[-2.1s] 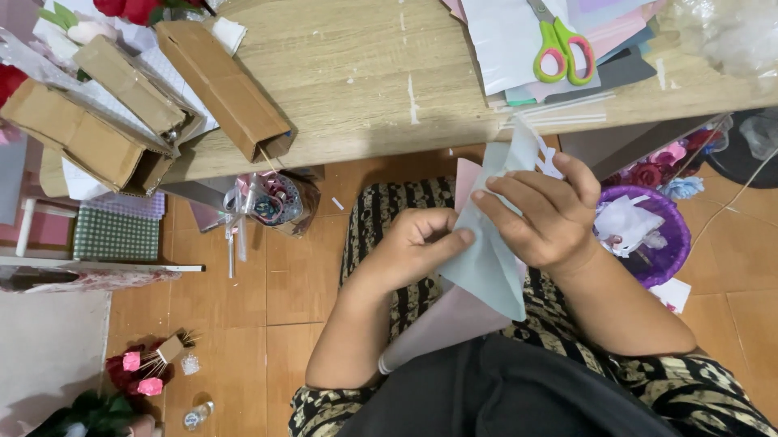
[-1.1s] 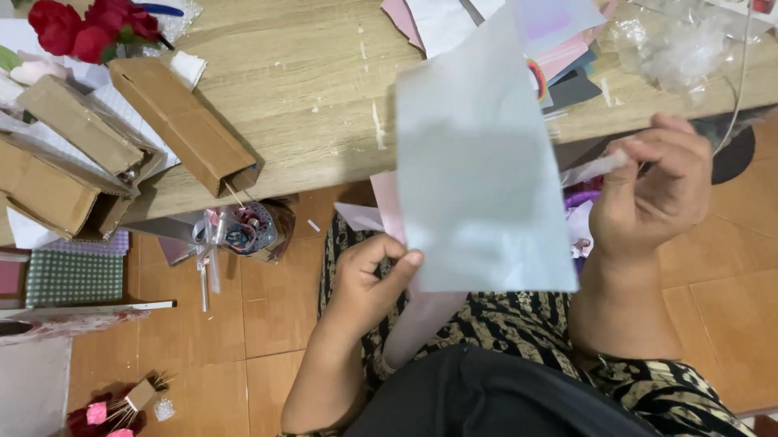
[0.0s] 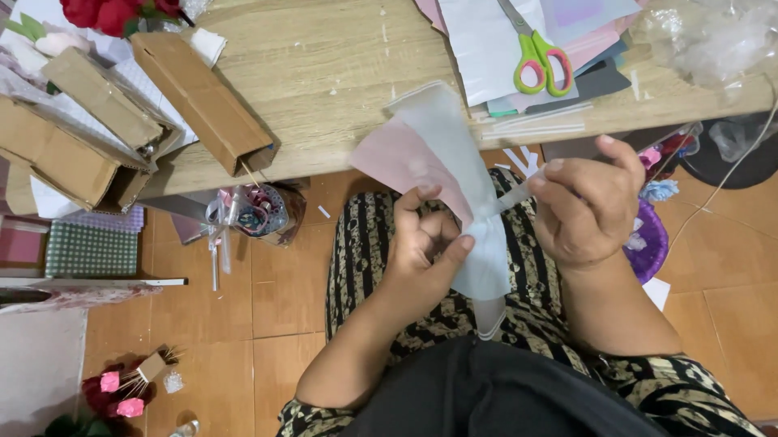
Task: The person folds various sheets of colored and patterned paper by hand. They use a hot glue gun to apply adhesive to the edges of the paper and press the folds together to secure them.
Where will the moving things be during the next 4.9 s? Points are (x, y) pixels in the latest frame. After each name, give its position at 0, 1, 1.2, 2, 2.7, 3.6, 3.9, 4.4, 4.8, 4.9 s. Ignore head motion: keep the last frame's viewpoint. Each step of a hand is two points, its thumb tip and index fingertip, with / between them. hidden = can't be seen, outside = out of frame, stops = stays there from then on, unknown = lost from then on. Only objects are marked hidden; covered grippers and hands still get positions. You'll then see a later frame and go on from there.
light blue paper sheet: (468, 194) (428, 268) (427, 258) (440, 249) (454, 251) (477, 205) (509, 192) (519, 65) (508, 23) (501, 22)
pink paper sheet with white stripes: (413, 170) (312, 170) (309, 163) (333, 159) (348, 161) (365, 197) (410, 216) (391, 225) (405, 217) (408, 213)
lavender paper sheet with gold edge: hidden hidden hidden hidden hidden (313, 219) (320, 230) (269, 224) (386, 248) (388, 246)
clear tape strip: (512, 197) outside outside hidden hidden hidden hidden hidden hidden hidden
left hand: (468, 240)/(437, 190) (373, 256)/(323, 216) (375, 249)/(326, 211) (393, 240)/(353, 202) (408, 240)/(369, 197) (447, 235)/(417, 222) (441, 256)/(391, 219) (388, 247)/(346, 220) (412, 237)/(385, 208) (415, 234)/(390, 204)
right hand: (548, 173)/(537, 182) outside (769, 24)/outside (763, 33)/outside outside (519, 174)/(508, 170) (543, 162)/(560, 123) (580, 88)/(618, 17) (532, 27)/outside (529, 27)/outside

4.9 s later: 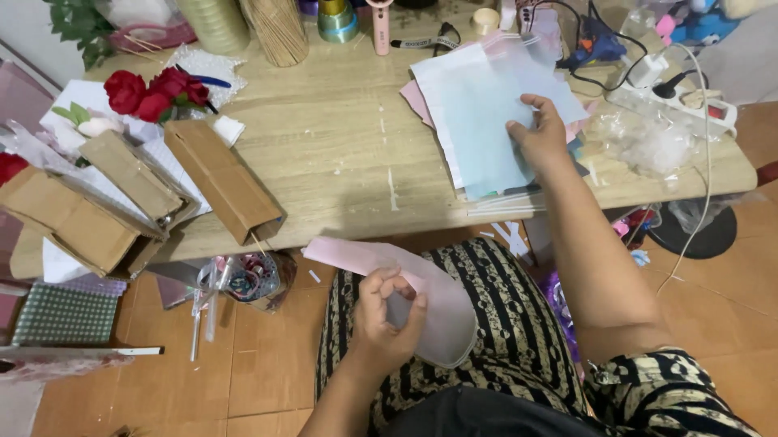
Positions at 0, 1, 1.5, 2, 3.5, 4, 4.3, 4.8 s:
light blue paper sheet: (486, 119) (478, 141) stops
pink paper sheet with white stripes: (416, 279) (429, 265) (429, 264) (429, 263) (482, 293) (496, 302) (486, 291) (463, 261)
lavender paper sheet with gold edge: (397, 310) (408, 290) (408, 290) (417, 295) (446, 307) (457, 338) (452, 335) (451, 322)
green and pink scissors: hidden (533, 149) (565, 118) (505, 141) stops
left hand: (422, 299)/(401, 271) (431, 282)/(410, 254) (429, 282)/(411, 254) (441, 290)/(421, 259) (480, 311)/(413, 296) (443, 264)/(457, 269) (436, 262)/(443, 275) (413, 247)/(418, 261)
right hand: (510, 124)/(521, 100) (533, 159)/(542, 149) (588, 127)/(594, 126) (530, 150)/(532, 150) (503, 260)/(499, 263) (481, 274)/(486, 262) (483, 277)/(481, 270) (482, 297)/(476, 288)

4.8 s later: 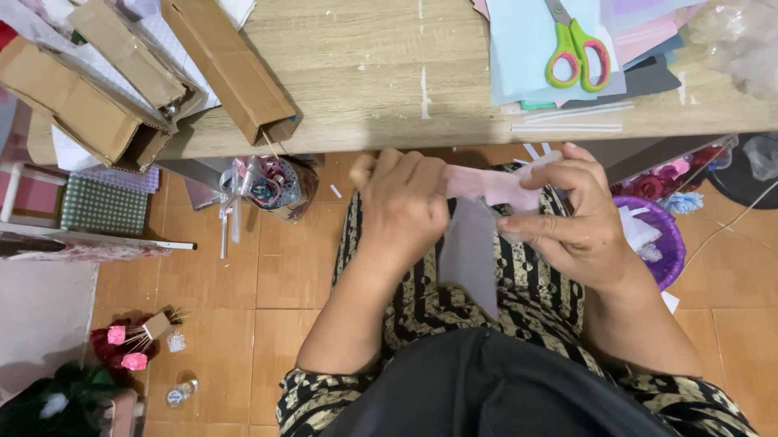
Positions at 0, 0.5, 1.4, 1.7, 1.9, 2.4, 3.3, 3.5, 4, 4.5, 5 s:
pink paper sheet with white stripes: (492, 188) (490, 153) (414, 139) (367, 151) (346, 157) (444, 205) (479, 284) (480, 275) (481, 272) (486, 257) (509, 224)
lavender paper sheet with gold edge: (468, 255) (496, 264) (479, 240) (452, 235) (515, 273) (504, 224) (470, 190) (473, 187) (458, 181) (457, 172) (444, 165)
clear tape strip: hidden hidden (496, 232) (534, 242) (638, 214) (568, 163) (506, 202) (581, 231) (538, 206) (539, 208) (528, 205)
left hand: (435, 168)/(439, 184) (399, 153)/(398, 168) (339, 156)/(346, 161) (307, 157)/(318, 161) (281, 163)/(298, 169) (401, 215)/(396, 204) (473, 207)/(478, 198) (470, 206)/(476, 212) (451, 218)/(481, 238) (437, 216)/(480, 229) (433, 223)/(447, 182)
right hand: (507, 231)/(502, 221) (521, 235)/(511, 236) (532, 243)/(526, 239) (549, 244)/(550, 238) (620, 204)/(625, 204) (556, 194)/(596, 153) (518, 261)/(546, 296) (542, 245)/(575, 215) (570, 198)/(578, 192) (573, 202)/(580, 192) (638, 181)/(654, 158)

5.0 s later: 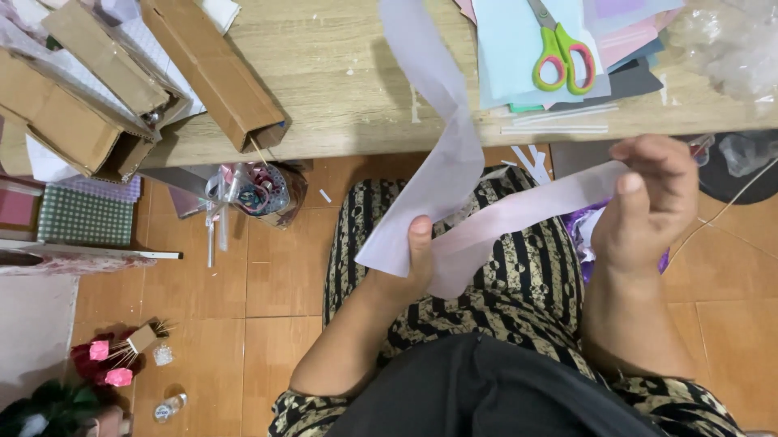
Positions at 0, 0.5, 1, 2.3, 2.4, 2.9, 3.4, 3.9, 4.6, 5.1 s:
pink paper sheet with white stripes: (504, 221) (469, 257) (463, 260) (602, 238) (594, 294) (563, 316) (258, 201) (292, 263) (382, 246) (338, 225)
lavender paper sheet with gold edge: (438, 164) (423, 179) (419, 178) (448, 222) (459, 215) (504, 218) (423, 155) (441, 173) (484, 178) (483, 178)
clear tape strip: (522, 201) (511, 198) (500, 195) (539, 178) (542, 177) (527, 190) (513, 202) (503, 210) (510, 205) (512, 195)
left hand: (429, 221)/(441, 181) (435, 225)/(449, 212) (424, 209)/(441, 202) (393, 178)/(433, 177) (433, 187)/(439, 173) (416, 203)/(428, 161) (348, 186)/(373, 170) (378, 197)/(449, 183) (406, 200)/(438, 201) (386, 205)/(405, 216)
right hand: (629, 175)/(642, 152) (476, 214)/(491, 203) (488, 191)/(507, 196) (588, 155)/(570, 122) (564, 191)/(578, 189) (556, 184)/(569, 186) (538, 204)/(556, 206) (522, 221)/(547, 231) (525, 215)/(543, 226) (535, 195)/(549, 201)

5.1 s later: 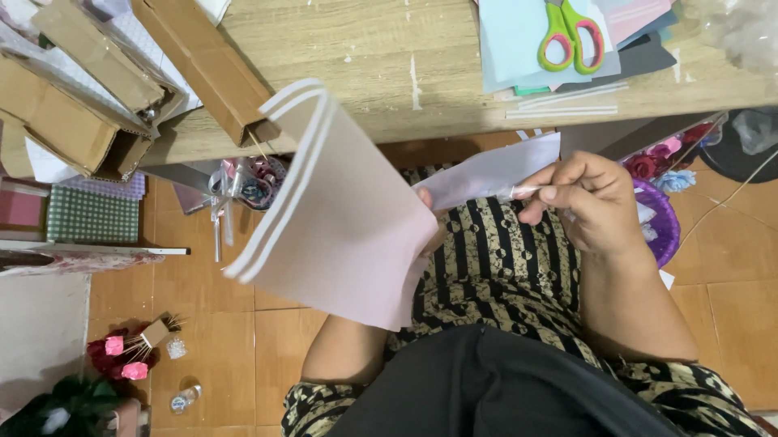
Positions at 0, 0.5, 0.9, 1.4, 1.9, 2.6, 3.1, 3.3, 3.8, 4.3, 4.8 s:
pink paper sheet with white stripes: (340, 225) (378, 285) (282, 292) (317, 262) (316, 238) (296, 246) (284, 249) (279, 270) (268, 347) (298, 195) (322, 185)
lavender paper sheet with gold edge: (489, 172) (483, 184) (460, 187) (483, 189) (495, 183) (480, 186) (482, 189) (498, 201) (458, 218) (546, 140) (468, 230)
clear tape strip: (520, 192) (555, 170) hidden hidden hidden hidden hidden hidden hidden hidden hidden
left hand: (389, 203)/(409, 213) (394, 212)/(408, 232) (412, 211)/(402, 267) (432, 202)/(417, 258) (444, 188)/(444, 244) (432, 194)/(461, 207) (431, 201)/(471, 204) (451, 209)/(437, 254) (463, 259)/(459, 213) (388, 172)/(416, 199) (374, 179)/(389, 196)
right hand: (545, 192)/(559, 198) (583, 164)/(602, 173) outside outside (711, 53)/outside outside outside (677, 59)/(658, 69) (520, 199)/(486, 213) (596, 118)/(593, 113) (518, 239)/(506, 199)

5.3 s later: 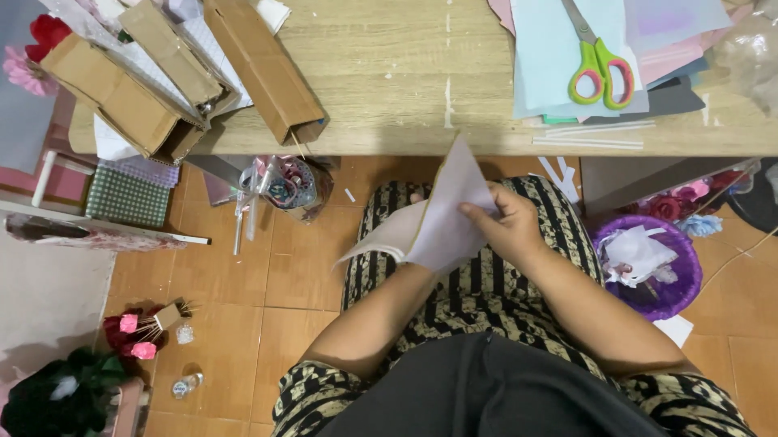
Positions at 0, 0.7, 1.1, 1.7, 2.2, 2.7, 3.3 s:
pink paper sheet with white stripes: (389, 237) (386, 226) (409, 206) (442, 236) (461, 178) (478, 215) (481, 220)
lavender paper sheet with gold edge: (452, 209) (470, 207) (491, 193) (515, 192) (505, 242) (486, 216) (485, 230)
left hand: (385, 206)/(382, 211) (430, 203)/(398, 189) (458, 209)/(409, 178) (432, 209)/(429, 195) (460, 220)/(463, 200) (467, 232)/(467, 206) (438, 204)/(443, 194)
right hand: (459, 209)/(473, 213) (481, 206)/(499, 215) (492, 192)/(517, 198) (541, 188)/(557, 185) (507, 214)/(513, 208) (506, 209)/(517, 205) (523, 192)/(526, 167)

